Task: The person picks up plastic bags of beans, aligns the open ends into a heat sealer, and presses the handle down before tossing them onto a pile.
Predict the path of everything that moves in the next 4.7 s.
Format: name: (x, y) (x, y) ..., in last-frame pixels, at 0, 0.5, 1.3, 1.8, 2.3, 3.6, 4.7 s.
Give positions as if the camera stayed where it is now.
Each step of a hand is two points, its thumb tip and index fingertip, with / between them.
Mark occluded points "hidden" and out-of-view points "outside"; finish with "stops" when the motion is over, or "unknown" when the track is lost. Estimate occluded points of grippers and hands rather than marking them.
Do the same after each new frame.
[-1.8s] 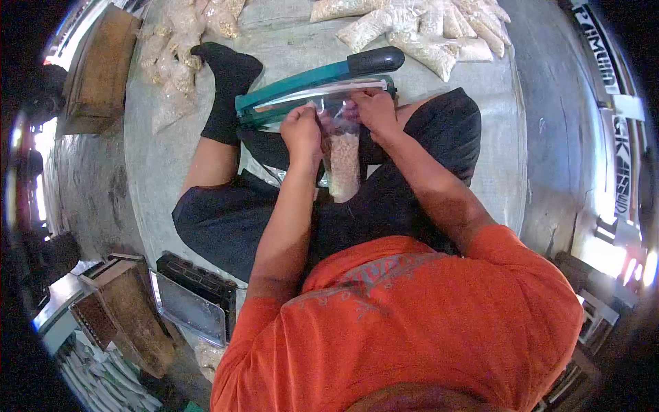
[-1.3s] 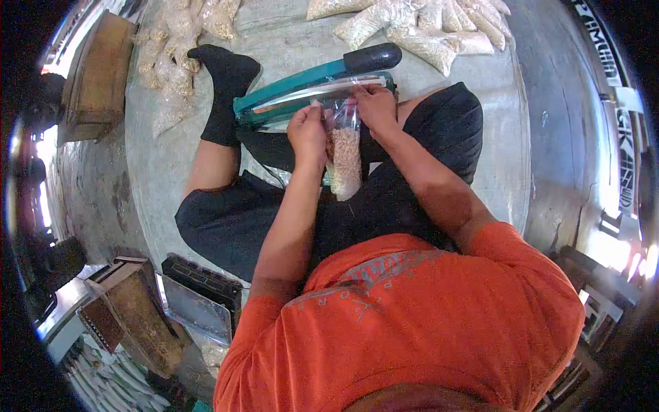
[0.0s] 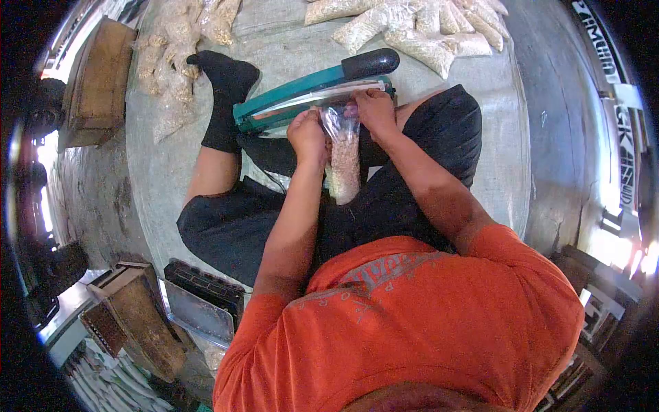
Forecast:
right hand: (354, 89)/(354, 93) (358, 91)/(357, 96) (377, 79)/(404, 56) (374, 81)/(384, 51) (368, 86)/(372, 69) (365, 86)/(368, 77) (365, 86)/(368, 77)

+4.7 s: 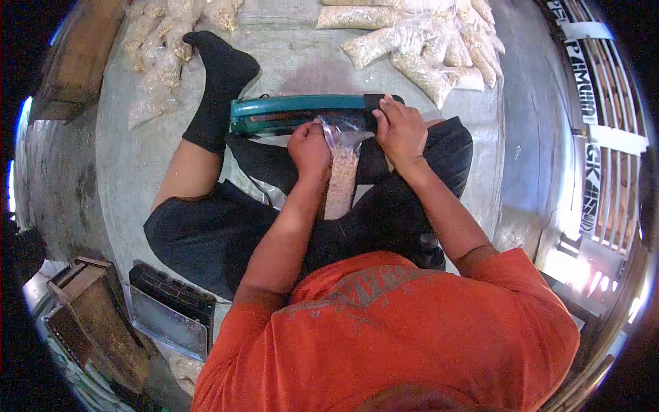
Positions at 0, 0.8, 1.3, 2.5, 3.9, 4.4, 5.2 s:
clear plastic bag of beans: (342, 175) (343, 170) (341, 177) (263, 221) outside hidden hidden
clear plastic bag of beans: (423, 78) (423, 78) (423, 78) (423, 78) hidden (442, 77) (487, 131)
left hand: (318, 118)/(324, 121) (319, 117)/(325, 120) (321, 119)/(327, 121) (194, 234)/(225, 183) outside (202, 267)/(172, 268) (370, 208)/(361, 175)
right hand: (379, 110)/(384, 101) (375, 122)/(386, 98) (363, 118)/(372, 100) (320, 245)/(312, 221) (368, 162)/(361, 151) (417, 57)/(426, 54) (521, 122)/(523, 123)

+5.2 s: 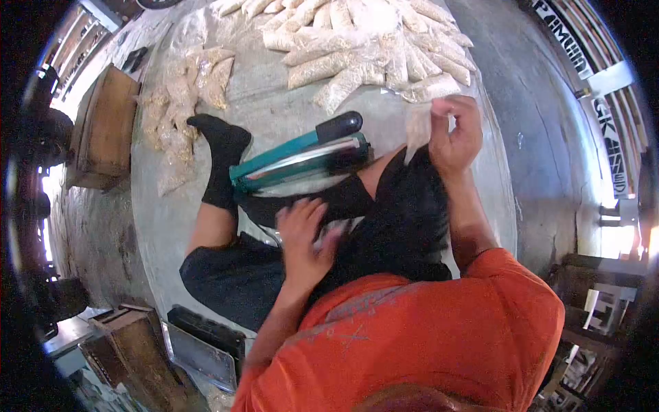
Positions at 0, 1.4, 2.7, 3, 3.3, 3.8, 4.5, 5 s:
clear plastic bag of beans: (418, 128) (312, 238) (324, 231) (330, 231) (331, 236) (323, 240) (320, 232) (324, 233)
left hand: (333, 229)/(315, 203) (291, 217)/(290, 206) (306, 201)/(310, 199) (309, 204)/(313, 200) (309, 210)/(314, 205) (304, 214)/(308, 210) stops
right hand: (435, 103)/(438, 103) (338, 200)/(342, 196) (360, 185)/(370, 174) (358, 218)/(406, 161) (349, 214)/(358, 175) (350, 209)/(362, 162) (338, 190)/(335, 190) (343, 177)/(341, 182)

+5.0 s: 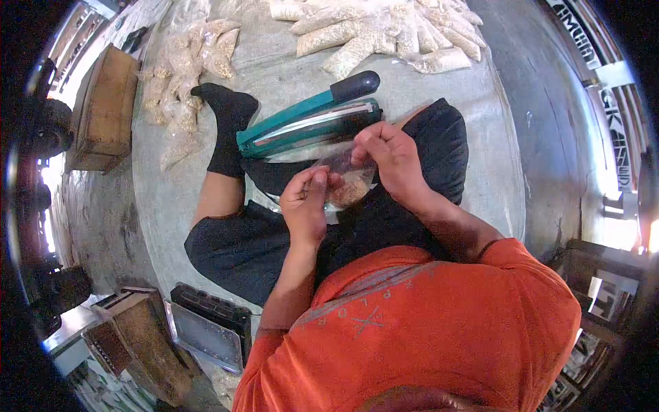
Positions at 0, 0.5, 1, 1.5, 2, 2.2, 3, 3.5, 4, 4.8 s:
clear plastic bag of beans: (348, 184) (348, 179) (343, 171) (340, 175) (337, 176) stops
left hand: (320, 171)/(324, 167) (317, 158)/(322, 156) (313, 137)/(320, 142) (311, 129)/(317, 132) (303, 129)/(309, 132) (294, 129)/(299, 133) (305, 130)/(310, 132) stops
right hand: (364, 132)/(361, 137) (395, 130)/(382, 124) (353, 119)/(348, 122) (343, 112)/(339, 118) (342, 116)/(339, 121) (331, 117)/(328, 122) (341, 115)/(337, 121) stops

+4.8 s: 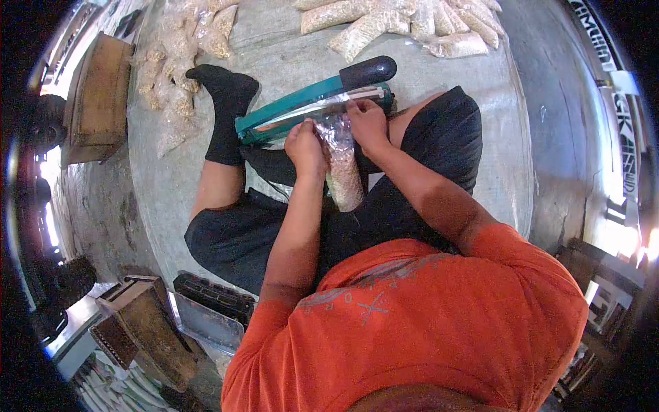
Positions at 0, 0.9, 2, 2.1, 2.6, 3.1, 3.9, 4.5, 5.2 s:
right hand: (349, 99)/(349, 105) (348, 97)/(347, 103) (351, 98)/(354, 103) (350, 97)/(352, 103) (350, 97)/(350, 103) (348, 96)/(352, 98) (349, 100)/(356, 95) (376, 95)/(391, 93) (358, 105)/(364, 76)

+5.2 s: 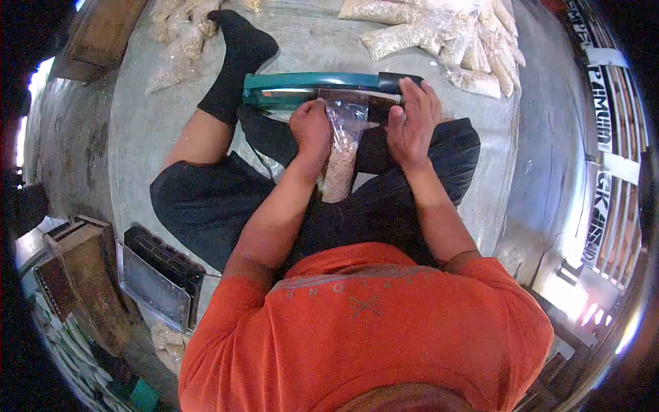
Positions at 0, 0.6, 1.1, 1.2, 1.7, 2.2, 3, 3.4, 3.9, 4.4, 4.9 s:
clear plastic bag of beans: (342, 158) (342, 155) (340, 155) (341, 155) (341, 155) (342, 156) (342, 155) (341, 155) (342, 157) (404, 172) (237, 195)
left hand: (321, 96)/(326, 101) (320, 97)/(326, 101) (320, 98)/(325, 104) (319, 98)/(325, 104) (320, 97)/(326, 103) (321, 96)/(328, 103) (320, 97)/(324, 99) (324, 95)/(331, 97) (328, 100)/(335, 102) (380, 163)/(381, 163) (195, 190)/(235, 150)
right hand: (391, 104)/(403, 79) (392, 94)/(394, 89) (389, 96)/(391, 90) (388, 97)/(391, 90) (388, 98)/(391, 90) (390, 97)/(392, 89) (385, 94)/(393, 86) (392, 108)/(420, 95) (378, 92)/(378, 90) (400, 185)/(387, 130) (278, 213)/(280, 202)

